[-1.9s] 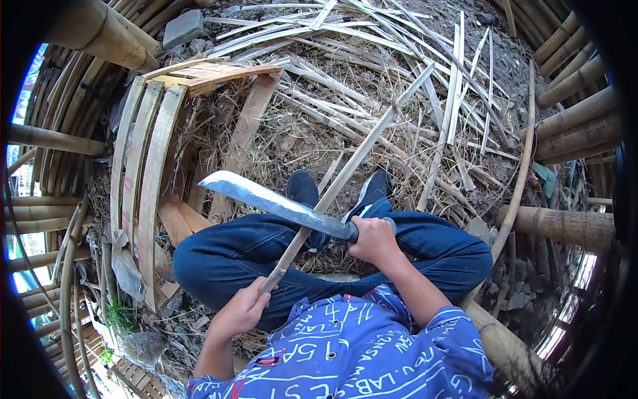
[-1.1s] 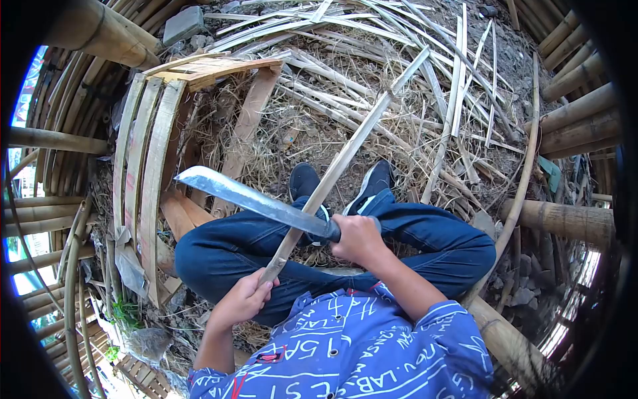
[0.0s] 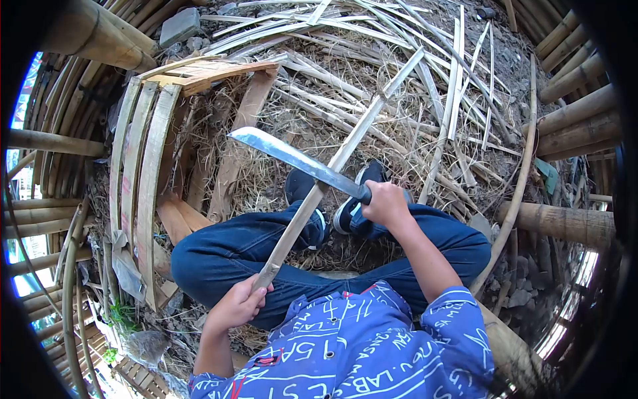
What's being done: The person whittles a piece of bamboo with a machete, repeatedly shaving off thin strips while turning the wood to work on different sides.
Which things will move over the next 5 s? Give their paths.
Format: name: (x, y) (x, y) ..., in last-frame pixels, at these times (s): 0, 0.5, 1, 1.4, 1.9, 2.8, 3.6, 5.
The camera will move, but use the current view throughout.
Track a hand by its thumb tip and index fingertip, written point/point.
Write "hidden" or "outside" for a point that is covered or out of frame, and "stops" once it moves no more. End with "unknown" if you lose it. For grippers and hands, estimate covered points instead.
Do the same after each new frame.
machete with dark handle: (311, 167) (317, 158) (322, 153) (368, 108) (365, 110) (375, 102) (256, 227) (270, 212)
right hand: (366, 197)/(370, 187) (371, 186)/(373, 178) (374, 182)/(375, 173) (398, 153)/(399, 151) (404, 150)/(404, 145) (403, 150)/(403, 146) (323, 262)/(326, 251) (333, 243)/(336, 232)

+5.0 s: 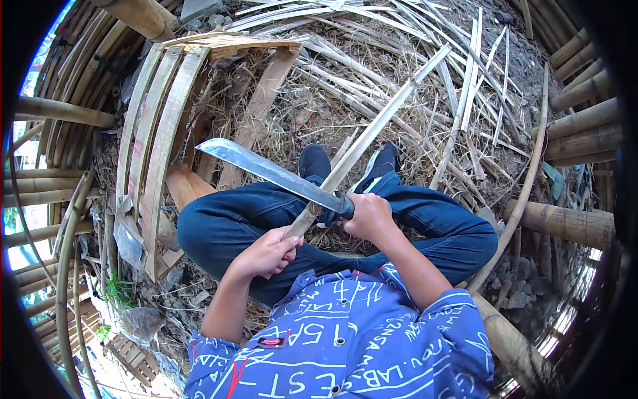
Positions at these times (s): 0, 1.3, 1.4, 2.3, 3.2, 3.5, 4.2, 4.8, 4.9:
machete with dark handle: (286, 180) (342, 139) (336, 142) (334, 145) (345, 138) (381, 104) (353, 133) (388, 104) (396, 98)
right hand: (348, 215)/(351, 204) (387, 187)/(390, 180) (382, 191)/(385, 184) (385, 185)/(386, 180) (396, 176)/(398, 170) (414, 153)/(415, 150) (402, 170)/(403, 162) (421, 152)/(421, 148) (424, 149)/(424, 145)

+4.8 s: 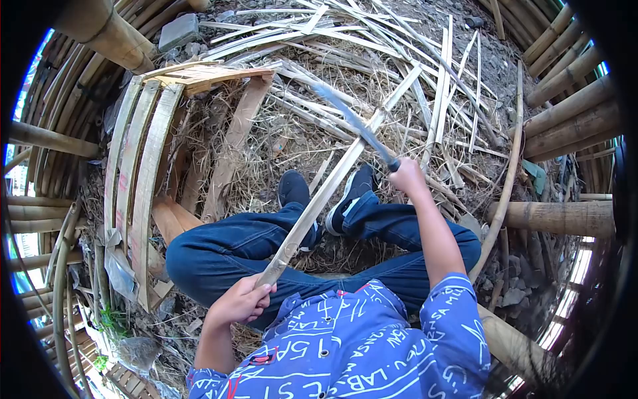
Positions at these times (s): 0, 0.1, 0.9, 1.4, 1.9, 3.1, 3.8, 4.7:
machete with dark handle: (360, 126) (367, 120) (352, 143) (379, 126) (381, 119) (267, 212) (271, 205) (333, 150)
long bamboo strip: (334, 181) (334, 181) (334, 185) (336, 187) (336, 185) (328, 166) stops
left hand: (270, 283)/(273, 289) (271, 283)/(274, 289) (265, 290)/(268, 293) (265, 291)/(268, 294) (267, 289)/(269, 293) (287, 255)/(290, 258) stops
right hand: (396, 170)/(396, 166) (399, 166)/(399, 163) (398, 177)/(398, 172) (410, 168)/(414, 165) (408, 164)/(409, 162) (328, 245)/(328, 235) (333, 244)/(336, 238) (373, 192)/(375, 187)

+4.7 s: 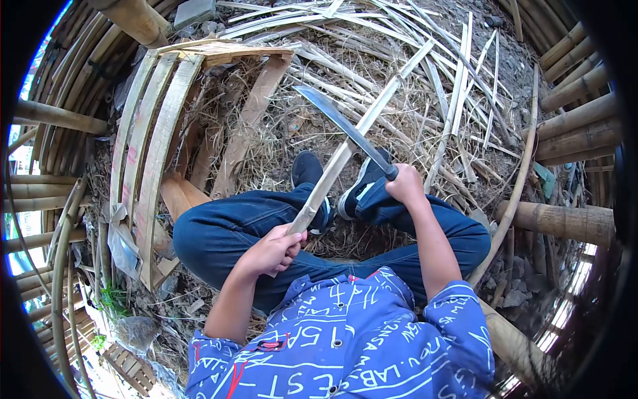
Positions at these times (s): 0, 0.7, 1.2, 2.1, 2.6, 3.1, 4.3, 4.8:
machete with dark handle: (352, 132) (349, 123) (369, 106) (363, 114) (386, 105) (353, 129) (387, 107) (321, 156)
long bamboo strip: (349, 146) (348, 144) (345, 152) (343, 157) (337, 164) (338, 163) (341, 165) (330, 153)
left hand: (302, 233)/(304, 236) (300, 233)/(301, 237) (295, 246)/(297, 251) (282, 264)/(284, 269) (272, 275)/(272, 280) (273, 275)/(274, 281) (272, 276)/(274, 279) (256, 269)/(255, 268)
right hand: (390, 177)/(391, 172) (388, 168)/(389, 163) (398, 157)/(399, 154) (398, 159)/(401, 154) (409, 153)/(410, 151) (394, 168)/(395, 162) (408, 155)/(410, 152) (363, 211)/(370, 205)

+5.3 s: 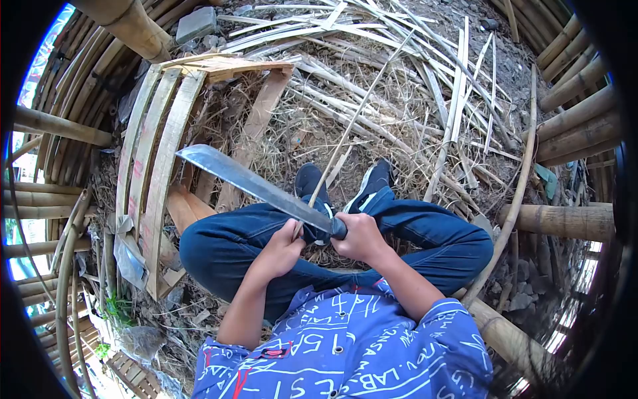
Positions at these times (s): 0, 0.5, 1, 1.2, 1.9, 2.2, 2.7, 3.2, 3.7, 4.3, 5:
machete with dark handle: (271, 194) (279, 193) (335, 137) (377, 111) (304, 170) (314, 159) (362, 105) (376, 91) (332, 123) (295, 183) (363, 113)
long bamboo strip: (342, 143) (344, 143) (342, 154) (341, 160) (347, 149) (344, 148) (342, 159) (341, 169) (339, 166) (344, 159) (340, 167)
left hand: (302, 238)/(299, 236) (303, 239)/(301, 236) (298, 248)/(297, 245) (299, 263)/(296, 260) (301, 248)/(301, 247) (300, 251)/(300, 249) (295, 271)/(296, 269) (285, 286)/(286, 284) (290, 278)/(289, 275) (298, 260)/(300, 258) (293, 270)/(296, 277)
right hand: (335, 233)/(337, 224) (340, 223)/(343, 213) (383, 180)/(385, 175) (411, 160)/(411, 157) (361, 206)/(364, 199) (372, 189)/(371, 181) (406, 147)/(406, 142) (409, 133)/(411, 130) (370, 182)/(372, 178) (355, 215)/(358, 206) (391, 164)/(392, 161)

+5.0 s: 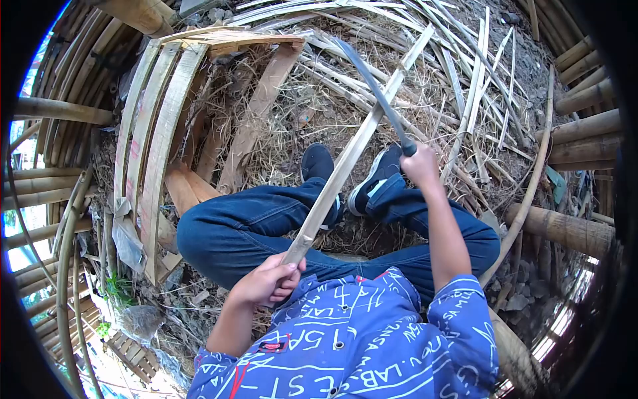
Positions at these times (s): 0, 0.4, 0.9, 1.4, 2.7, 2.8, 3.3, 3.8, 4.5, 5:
machete with dark handle: (379, 95) (288, 190) (321, 169) (314, 164) (285, 200) (294, 202) (321, 147) (378, 88) (289, 208) (341, 118)
left hand: (296, 262)/(299, 269) (327, 254)/(313, 263) (327, 259)/(316, 267) (323, 260)/(312, 267) (317, 268)/(300, 256) (310, 267)/(296, 257) (302, 269)/(291, 260) (302, 274)/(291, 263) (307, 264)/(294, 260) (304, 271)/(292, 265)
right hand: (406, 152)/(406, 149) (356, 230)/(359, 221) (379, 204)/(380, 194) (375, 196)/(377, 186) (351, 233)/(353, 223) (356, 228)/(358, 218) (377, 182)/(379, 174) (416, 133)/(418, 129) (352, 236)/(353, 227) (385, 166)/(387, 157)

